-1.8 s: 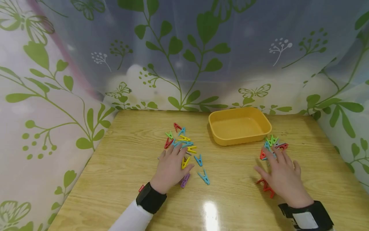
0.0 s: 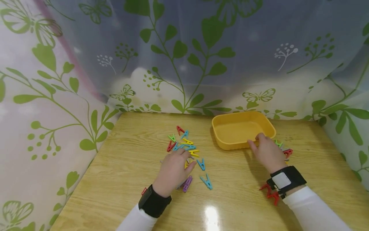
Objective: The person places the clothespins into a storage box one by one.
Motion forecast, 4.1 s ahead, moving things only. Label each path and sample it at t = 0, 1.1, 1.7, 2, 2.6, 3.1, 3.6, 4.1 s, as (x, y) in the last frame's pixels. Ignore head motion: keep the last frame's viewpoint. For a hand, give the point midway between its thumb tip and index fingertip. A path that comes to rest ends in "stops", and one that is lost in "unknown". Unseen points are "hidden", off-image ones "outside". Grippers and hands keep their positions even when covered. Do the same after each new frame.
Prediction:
yellow plastic storage box: (243, 130) (243, 131) (242, 133) (242, 135) (239, 138) stops
left hand: (193, 159) (195, 159) (195, 155) (195, 156) (194, 156) (203, 140) (210, 134) (210, 134)

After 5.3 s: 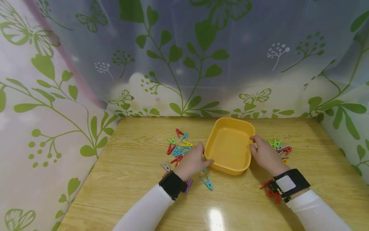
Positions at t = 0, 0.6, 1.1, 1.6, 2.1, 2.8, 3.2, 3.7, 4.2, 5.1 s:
small red clothespin: (266, 185) (266, 185) (266, 185) (266, 185) (266, 185) (266, 185) (266, 186) (263, 181) (250, 159) (231, 172)
left hand: (208, 156) (211, 162) (211, 167) (211, 162) (208, 151) stops
right hand: (247, 139) (246, 141) (244, 142) (244, 142) (254, 146) (258, 176) (257, 183) (257, 177) (244, 157) (228, 169)

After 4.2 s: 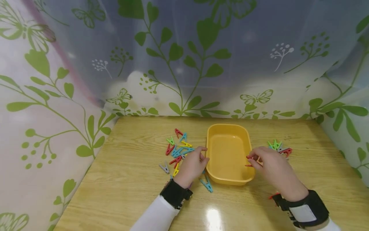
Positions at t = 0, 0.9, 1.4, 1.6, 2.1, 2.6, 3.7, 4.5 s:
small red clothespin: (251, 161) (232, 174) (231, 174) stops
green clothespin: (272, 145) (272, 145) (272, 145) (272, 145) hidden hidden hidden (244, 142)
right hand: (245, 159) (228, 170) (227, 170) (227, 165) (255, 142) (263, 141) (267, 145) (241, 141)

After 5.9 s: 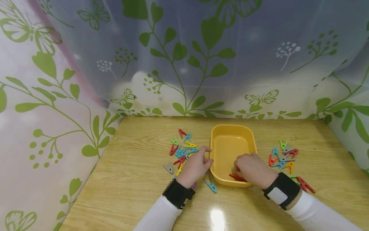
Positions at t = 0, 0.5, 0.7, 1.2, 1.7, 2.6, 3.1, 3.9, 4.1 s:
orange-red clothespin: (283, 200) (283, 200) (283, 200) (283, 200) (283, 203) (277, 175) (247, 169) (240, 176) (240, 176)
right hand: (235, 169) (245, 151) (254, 150) (264, 176) (269, 195) (265, 173) (239, 166) (234, 172) (234, 172)

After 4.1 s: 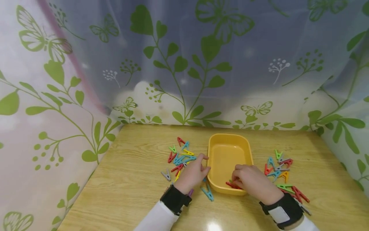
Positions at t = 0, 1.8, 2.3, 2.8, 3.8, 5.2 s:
large red clothespin: (300, 194) (300, 194) (300, 189) (301, 183) (241, 173) (233, 181)
right hand: (230, 179) (300, 193) unknown

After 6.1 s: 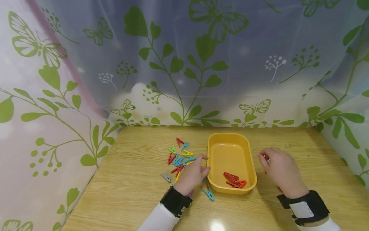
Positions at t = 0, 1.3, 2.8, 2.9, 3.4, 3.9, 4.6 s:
right hand: (256, 154) (267, 169) (234, 175) (233, 175) (233, 178) (233, 178) (259, 159)

